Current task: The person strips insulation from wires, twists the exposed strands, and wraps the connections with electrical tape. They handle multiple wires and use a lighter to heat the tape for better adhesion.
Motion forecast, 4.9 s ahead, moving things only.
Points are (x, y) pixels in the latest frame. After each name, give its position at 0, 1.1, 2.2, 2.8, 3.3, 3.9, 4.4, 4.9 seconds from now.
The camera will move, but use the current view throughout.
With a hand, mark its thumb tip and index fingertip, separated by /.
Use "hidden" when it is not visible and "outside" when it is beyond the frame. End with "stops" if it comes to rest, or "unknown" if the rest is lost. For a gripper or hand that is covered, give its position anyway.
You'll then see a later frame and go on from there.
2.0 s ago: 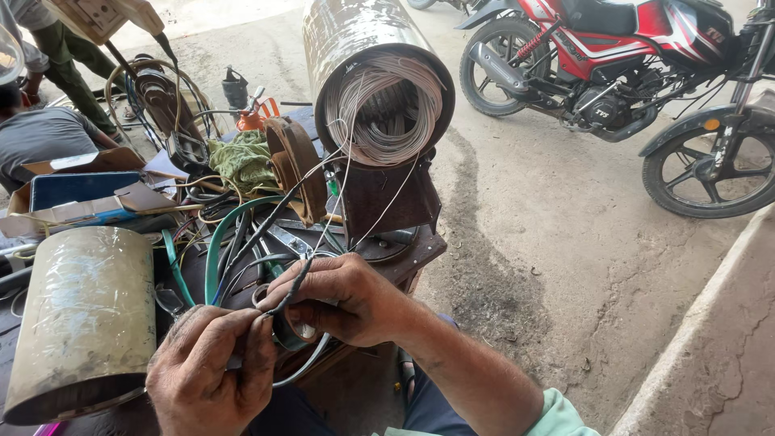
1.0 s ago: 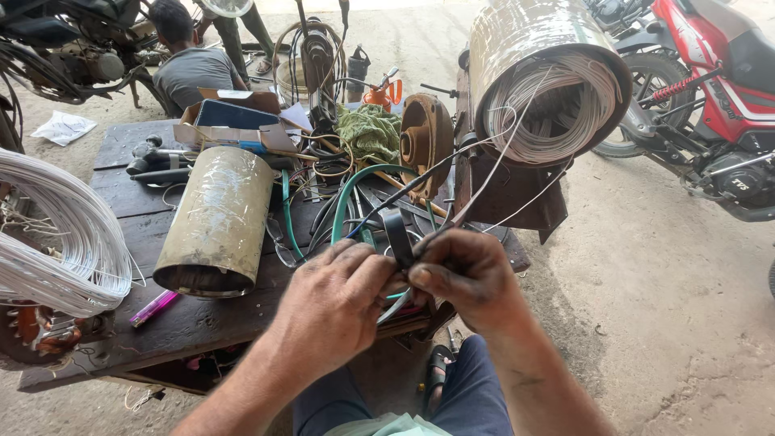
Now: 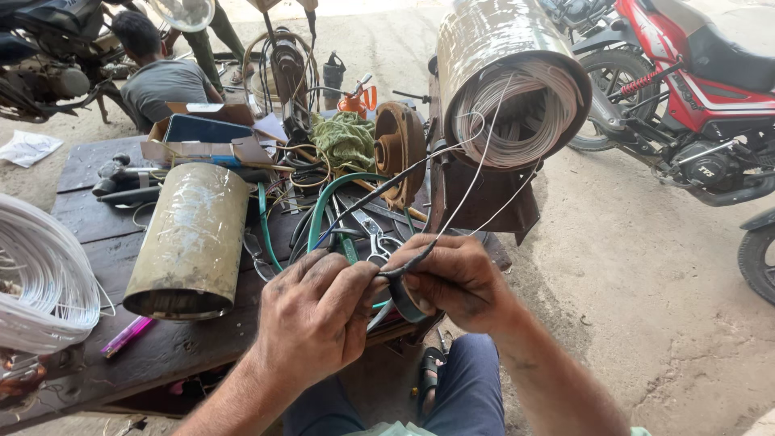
nearly empty black tape roll with cardboard core: (412, 298) (376, 248) (413, 299) (404, 279) (388, 272) (425, 333) (530, 268) hidden
white motor lead wires with black taped splices: (412, 260) (411, 248) (396, 257) (357, 232) (363, 234) (395, 246) (378, 243) (396, 248)
left hand: (375, 285)/(370, 269) (379, 291)/(372, 280) (360, 246)/(355, 253) (318, 254)/(334, 267) (354, 268)/(346, 273) (354, 289)/(367, 267) (340, 280)/(347, 254) (358, 283)/(367, 260)
right hand: (409, 277)/(388, 269) (392, 252)/(398, 227) (413, 293)/(386, 264) (402, 273)/(391, 219) (371, 267)/(351, 231) (419, 326)/(411, 312) (534, 249)/(522, 245) unknown

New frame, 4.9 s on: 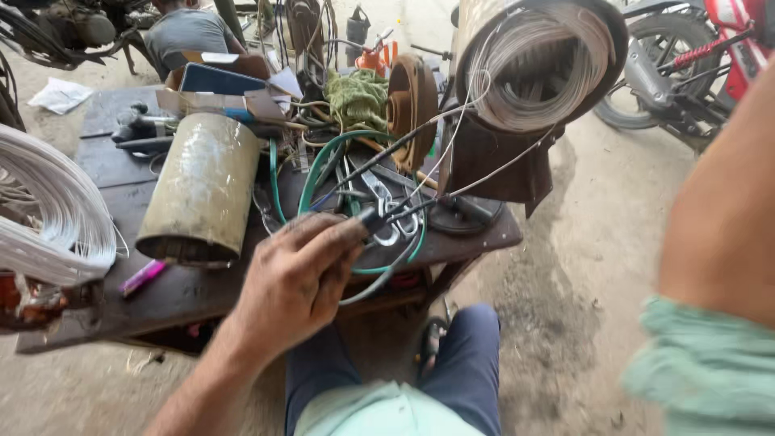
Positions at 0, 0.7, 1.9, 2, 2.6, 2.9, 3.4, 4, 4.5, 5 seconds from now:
black electrical tape roll: hidden hidden hidden hidden hidden hidden hidden hidden (342, 227) (316, 238)
white motor lead wires with black taped splices: (397, 212) (419, 200) (398, 228) (404, 229) (414, 223) (418, 221) (404, 212) (396, 209) stops
left hand: (356, 244)/(366, 222) (370, 260)/(403, 226) (367, 261)/(373, 213) (373, 255)/(382, 205) (395, 241)/(403, 225) (393, 230)/(403, 223) (385, 245)/(385, 218) (332, 217)/(328, 205) (329, 251)/(334, 234) (329, 233)/(324, 222)

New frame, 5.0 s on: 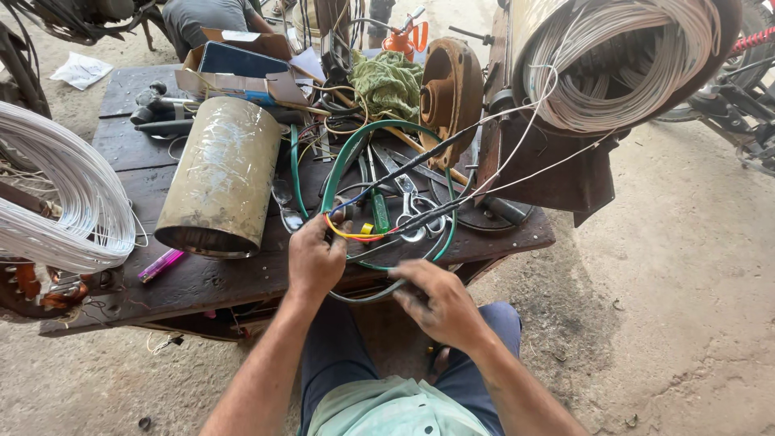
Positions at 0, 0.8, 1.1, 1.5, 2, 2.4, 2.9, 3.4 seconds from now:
black electrical tape roll: (335, 230) (382, 263) (409, 284) (410, 304) (414, 307) (415, 309) (416, 307) (423, 303)
left hand: (349, 225)/(344, 214) (382, 286)/(381, 273) (397, 305)/(397, 289) (404, 304)/(398, 287) (406, 304)/(401, 290) (411, 305)/(402, 291) (401, 310)/(404, 295) (417, 319)/(416, 305)
right hand: (396, 298)/(393, 273) (397, 283)/(390, 263) (413, 306)/(416, 288) (414, 334)/(416, 312) (419, 333)/(422, 319) stops

